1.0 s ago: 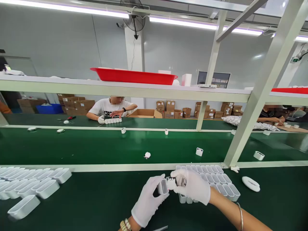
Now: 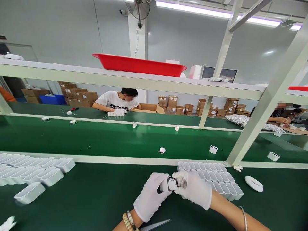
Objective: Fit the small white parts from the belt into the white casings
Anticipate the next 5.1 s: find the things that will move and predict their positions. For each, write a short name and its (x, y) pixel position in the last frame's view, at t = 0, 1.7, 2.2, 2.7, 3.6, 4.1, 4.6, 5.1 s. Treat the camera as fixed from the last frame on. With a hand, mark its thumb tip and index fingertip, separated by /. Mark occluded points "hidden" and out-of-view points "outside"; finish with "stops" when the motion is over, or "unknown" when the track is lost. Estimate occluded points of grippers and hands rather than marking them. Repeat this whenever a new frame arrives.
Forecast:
white plastic casing: (165, 185) hidden hidden (225, 158) stops
white plastic casing: hidden (186, 191) (169, 189) (171, 189) (168, 189) stops
small white insert part: (162, 150) (162, 150) (170, 165) (180, 182) (178, 187) (177, 187) (173, 187) (170, 188)
left hand: (168, 189)/(169, 178) (183, 202)/(184, 197) (173, 193)/(171, 193) (171, 193)/(171, 179) (170, 191)/(170, 180) (169, 193)/(171, 181) (170, 195)/(169, 181) (169, 192)/(167, 180)

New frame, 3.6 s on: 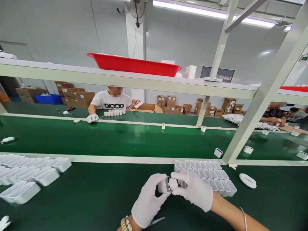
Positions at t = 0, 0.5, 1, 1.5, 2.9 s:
small white insert part: (173, 184) (172, 185) (169, 185) (166, 186) hidden
left hand: (165, 189)/(165, 178) (165, 190)/(166, 179) (165, 192)/(165, 178) (164, 190)/(163, 178) (167, 191)/(168, 190)
right hand: (175, 191)/(176, 189) (174, 192)/(173, 189) (168, 196)/(167, 179) (164, 200)/(164, 187) (172, 175)/(172, 171)

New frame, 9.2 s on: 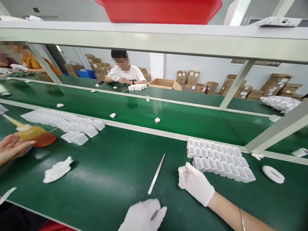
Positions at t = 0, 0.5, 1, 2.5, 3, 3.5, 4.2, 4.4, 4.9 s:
small white insert part: (157, 120) (157, 120) (157, 120) (157, 120) (184, 118) (231, 115) (255, 118) (249, 120) (225, 132)
white plastic casing: (191, 151) (191, 151) (191, 151) (191, 151) (191, 151) (191, 151) (191, 151) (191, 153) (186, 143)
left hand: (161, 209)/(152, 220) (164, 200)/(154, 210) (145, 164)/(143, 179) unknown
right hand: (185, 161)/(180, 171) (185, 163)/(179, 174) (181, 168)/(173, 170) (189, 120)/(188, 120) unknown

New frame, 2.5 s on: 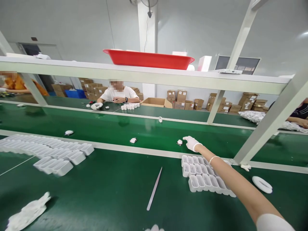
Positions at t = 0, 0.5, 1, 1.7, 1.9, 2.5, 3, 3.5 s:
small white insert part: (180, 142) (184, 141) (190, 141) (196, 148) (196, 148) (190, 157) (188, 160) (188, 161)
white plastic casing: (186, 170) (186, 170) (186, 170) (186, 170) (186, 171) (181, 159) stops

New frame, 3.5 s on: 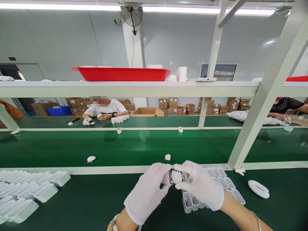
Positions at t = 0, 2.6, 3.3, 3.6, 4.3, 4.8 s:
white plastic casing: (167, 178) (273, 164) stops
small white insert part: (167, 157) hidden (192, 189) (190, 189) (186, 189) (197, 199)
white plastic casing: hidden (173, 172) (176, 185) (175, 186) (176, 188) (193, 203)
left hand: (162, 182)/(171, 170) (172, 176)/(173, 167) (168, 186)/(177, 175) (166, 187)/(175, 173) (166, 188)/(176, 183) (185, 203)/(185, 183)

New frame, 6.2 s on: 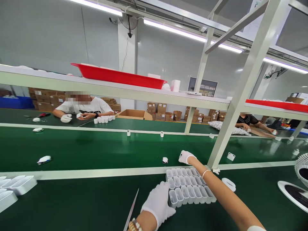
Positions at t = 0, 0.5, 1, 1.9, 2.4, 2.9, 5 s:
small white insert part: (165, 160) hidden hidden (187, 171) (185, 173) (189, 180) hidden
white plastic casing: (173, 198) (171, 189) (168, 179) (165, 179) (165, 182) (171, 190) (181, 154)

